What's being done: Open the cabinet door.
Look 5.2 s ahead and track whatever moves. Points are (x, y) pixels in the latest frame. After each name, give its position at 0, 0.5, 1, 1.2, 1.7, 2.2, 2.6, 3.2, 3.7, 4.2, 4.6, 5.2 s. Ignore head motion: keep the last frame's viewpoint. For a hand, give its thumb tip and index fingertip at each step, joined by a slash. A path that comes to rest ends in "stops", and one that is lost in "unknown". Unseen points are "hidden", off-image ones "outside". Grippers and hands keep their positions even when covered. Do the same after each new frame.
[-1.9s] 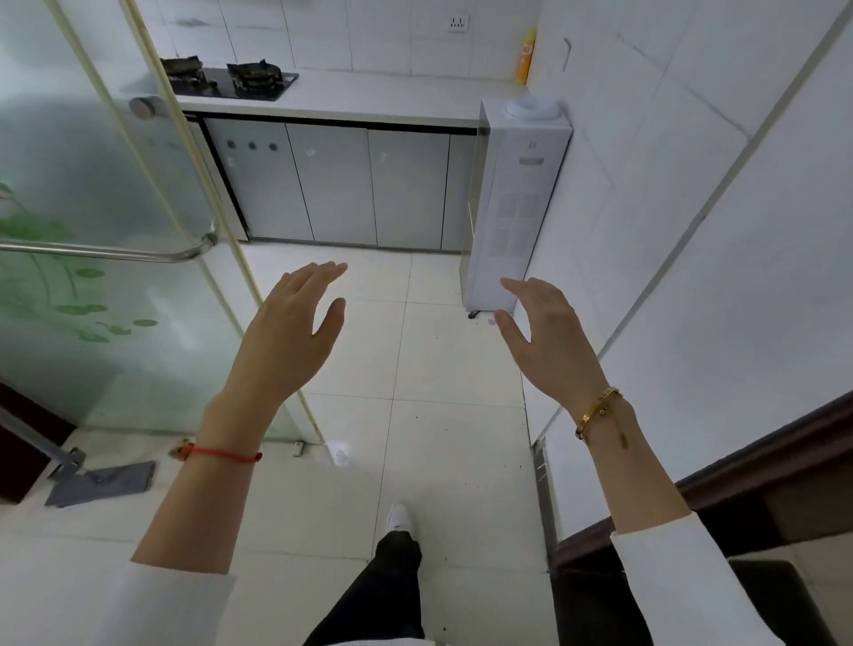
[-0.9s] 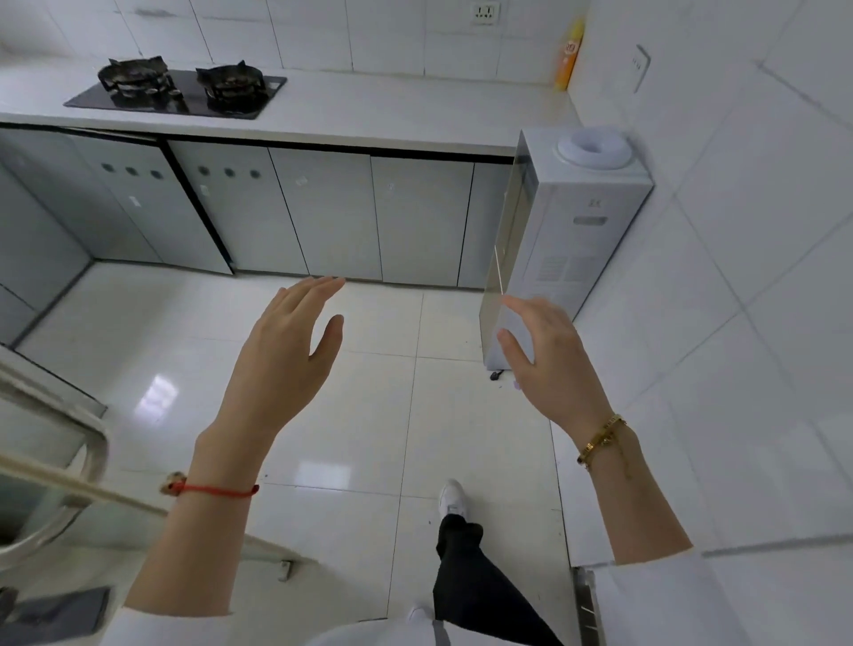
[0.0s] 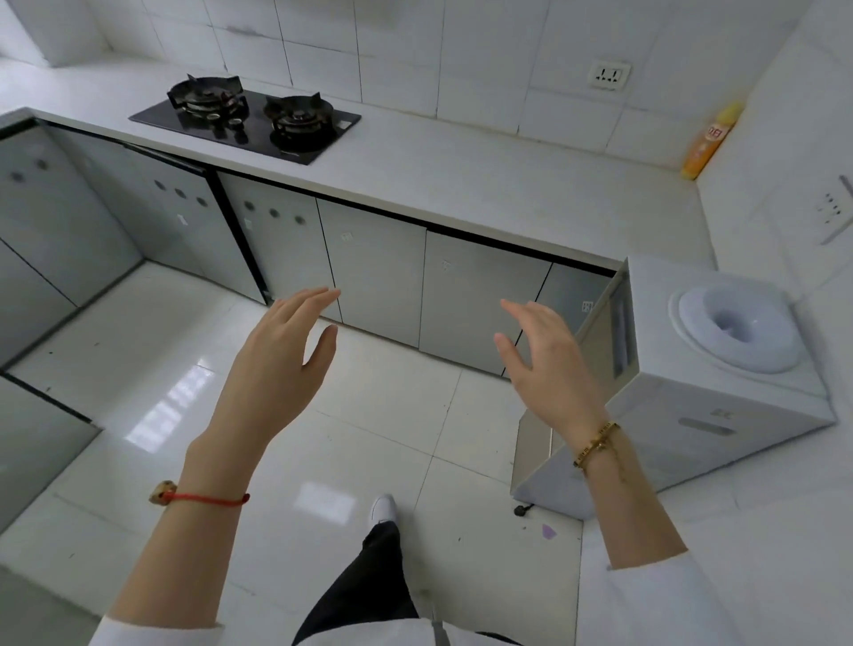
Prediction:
gray cabinet door with black trim, left-hinged: (375, 277) (375, 277) (375, 277) (375, 277) (375, 277) (375, 277) (375, 277) (375, 277) (373, 264) (371, 268) (366, 276) (348, 286)
left hand: (327, 332)/(333, 295) (328, 197)/(331, 176) (345, 158)/(350, 144) (356, 148)/(360, 134) (371, 163)/(374, 152) (374, 244)/(376, 232) (382, 271)/(384, 259) (408, 239)/(410, 229) (415, 227)/(415, 219) (405, 238)/(406, 234) (397, 261)/(388, 244) (364, 287)/(349, 268)
right hand: (500, 333)/(505, 301) (445, 205)/(450, 189) (440, 172)/(442, 160) (446, 162)/(447, 152) (446, 174)/(446, 165) (434, 244)/(435, 233) (428, 268)/(430, 255) (426, 245)/(430, 230) (426, 243)/(431, 227) (417, 246)/(419, 229) (408, 257)/(404, 241) (364, 280)/(357, 261)

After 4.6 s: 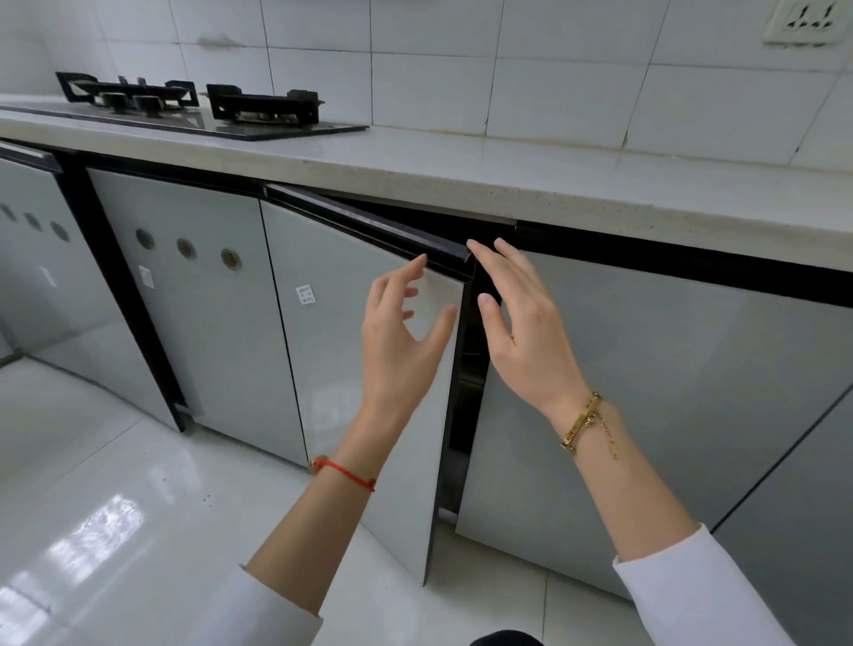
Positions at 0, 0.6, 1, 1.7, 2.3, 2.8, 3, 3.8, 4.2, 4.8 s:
gray cabinet door with black trim, left-hinged: (360, 373) (314, 395) (261, 421) (203, 391) (199, 385) (187, 386) stops
gray cabinet door with black trim, right-hinged: (640, 406) (640, 406) (640, 406) (640, 406) (640, 406) (640, 406) (640, 406) (640, 406) (629, 386) (628, 421)
left hand: (453, 308)/(426, 259) (343, 385)/(296, 314) (184, 410)/(135, 337) outside outside (52, 378)/outside (180, 354)/(128, 294) (464, 298)/(451, 245) (515, 287)/(507, 249) (504, 304)/(511, 281)
right hand: (486, 294)/(478, 244) (343, 354)/(322, 277) (193, 357)/(128, 283) outside outside (78, 304)/(57, 233) (222, 292)/(215, 230) (508, 279)/(521, 227) (524, 275)/(535, 222) (514, 295)/(531, 239)

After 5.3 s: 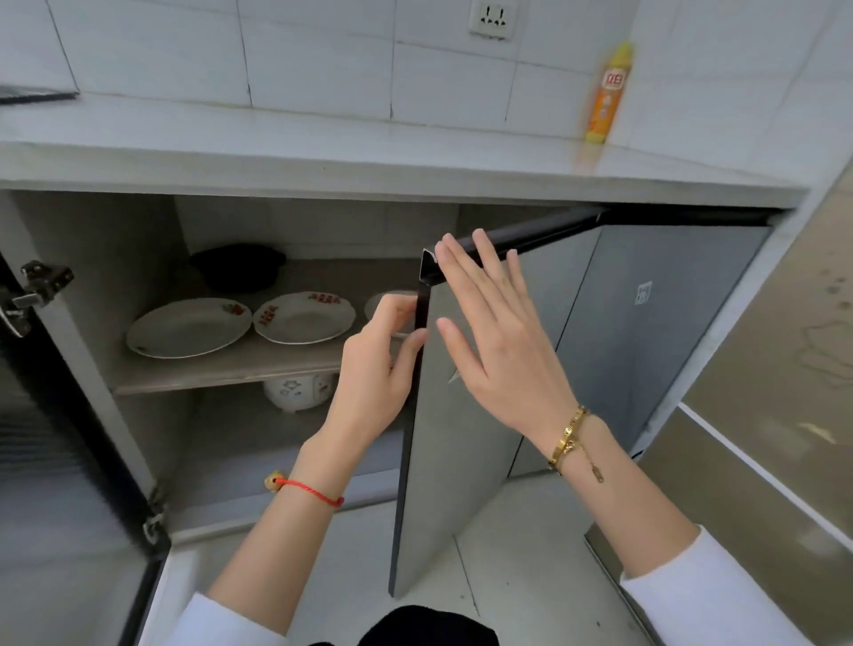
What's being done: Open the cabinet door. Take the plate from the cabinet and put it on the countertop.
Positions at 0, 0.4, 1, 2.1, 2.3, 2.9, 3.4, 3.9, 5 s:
gray cabinet door with black trim, right-hinged: (486, 393) (550, 414) (683, 457) (721, 412) (725, 418) (694, 440) stops
left hand: (422, 330)/(423, 305) (535, 384)/(534, 339) (749, 466)/(749, 399) (830, 468)/outside (835, 469)/outside (739, 419)/(773, 335) (497, 362)/(499, 279) (267, 360)/(237, 281) (158, 351)/(137, 343)
right hand: (444, 312)/(449, 244) (558, 359)/(581, 287) (790, 394)/(831, 338) outside outside outside (583, 325)/(592, 275) (377, 334)/(375, 288) (237, 325)/(244, 330)

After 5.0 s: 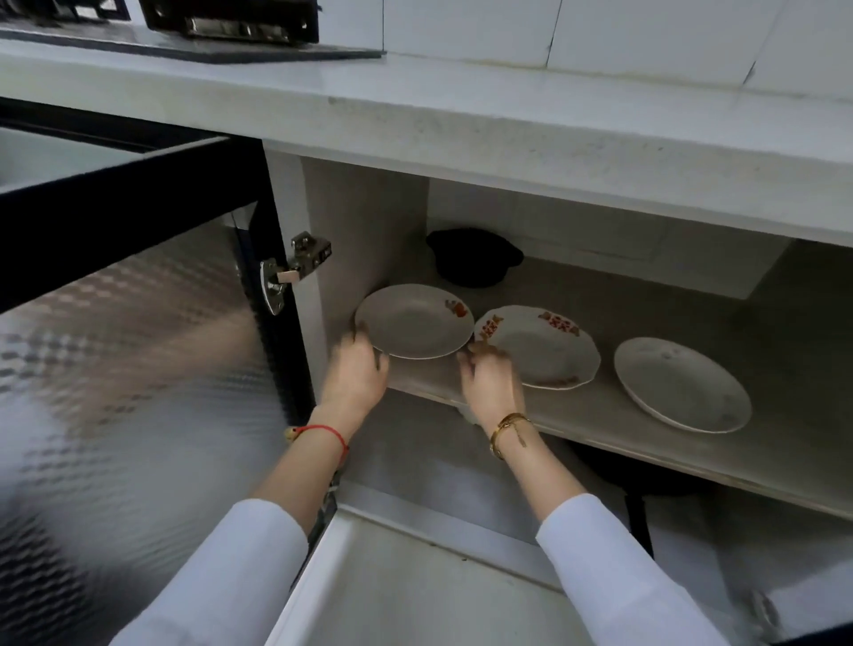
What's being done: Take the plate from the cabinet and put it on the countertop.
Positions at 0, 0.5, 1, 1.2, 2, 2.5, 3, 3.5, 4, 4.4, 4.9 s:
round white plate with orange fruit motif: (414, 321) (414, 321) (413, 324) (415, 325) (416, 422) (406, 427) hidden hidden hidden outside outside
left hand: (381, 353)/(365, 335) (371, 337)/(363, 345) (370, 343)/(373, 340) (369, 348)/(370, 342) (357, 474)/(350, 437) (333, 513)/(307, 457) unknown
right hand: (464, 349)/(468, 353) (460, 341)/(459, 360) (466, 348)/(452, 359) (469, 358)/(456, 370) (487, 471)/(487, 456) (499, 498)/(501, 466) unknown

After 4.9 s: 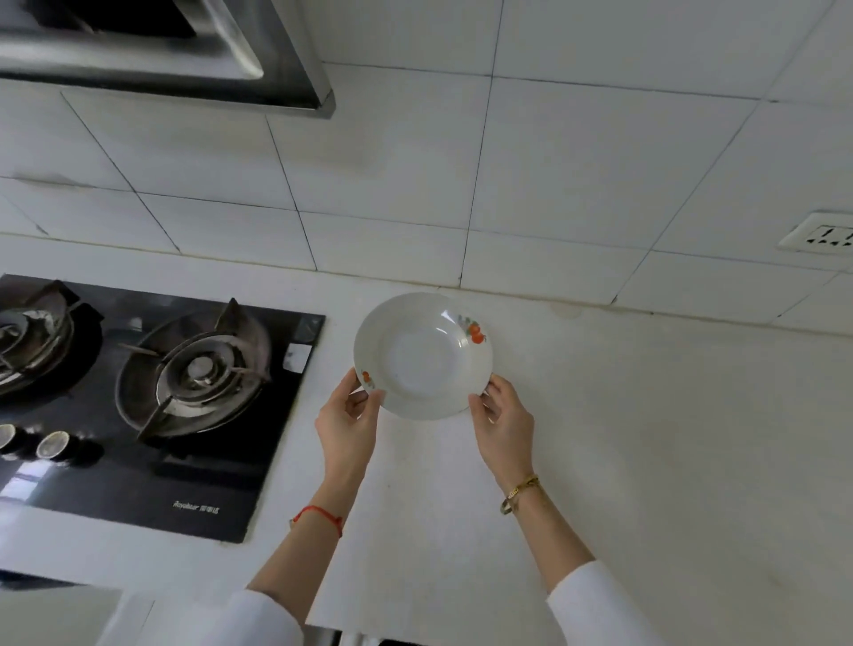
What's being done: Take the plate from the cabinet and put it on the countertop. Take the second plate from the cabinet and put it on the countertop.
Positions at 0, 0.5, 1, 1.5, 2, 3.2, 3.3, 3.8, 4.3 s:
round white plate with orange fruit motif: (422, 356) (394, 325) (391, 315) stops
left hand: (379, 390)/(370, 363) (357, 347)/(357, 330) (354, 333)/(350, 315) (350, 330)/(330, 313) (349, 362)/(337, 328) outside outside outside outside
right hand: (472, 398)/(481, 377) (430, 347)/(443, 332) (420, 337)/(434, 326) (429, 337)/(452, 322) (473, 373)/(491, 341) outside outside outside outside

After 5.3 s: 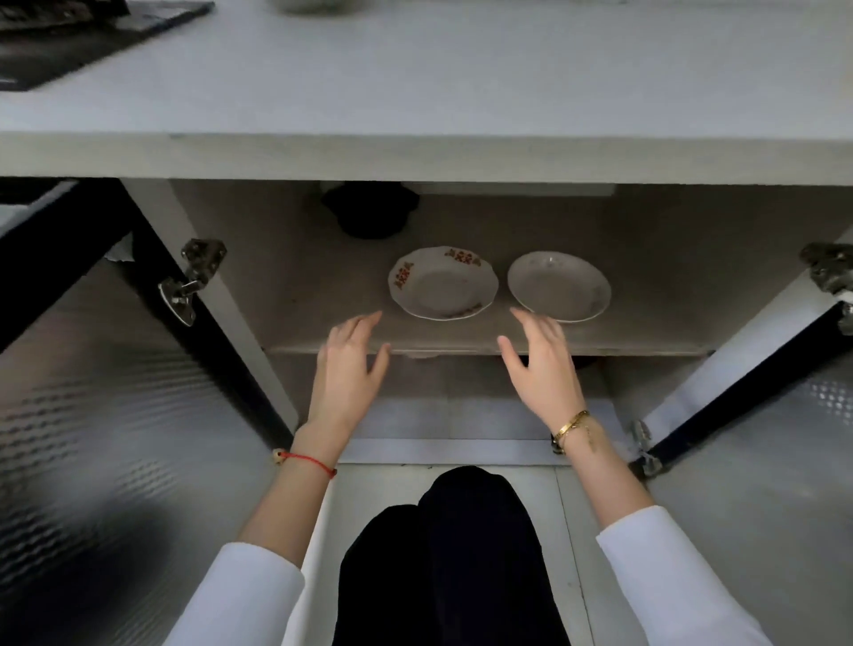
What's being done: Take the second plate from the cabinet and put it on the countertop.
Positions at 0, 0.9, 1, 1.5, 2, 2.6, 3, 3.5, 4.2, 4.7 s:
scalloped white plate with red patterns: (443, 282) (443, 282) (443, 282) (443, 284) (442, 288) (435, 341) (434, 371) (424, 359) hidden hidden
left hand: (385, 346)/(376, 315) (393, 302)/(381, 283) (395, 299)/(387, 285) (401, 298)/(398, 289) (401, 308)/(404, 302) (387, 366)/(382, 334) (387, 401)/(369, 364) (363, 434)/(342, 380) unknown
right hand: (503, 338)/(513, 311) (483, 303)/(495, 285) (483, 303)/(495, 291) (483, 300)/(496, 296) (484, 307)/(486, 294) (481, 366)/(484, 333) (486, 397)/(493, 354) (491, 421)/(509, 360) unknown

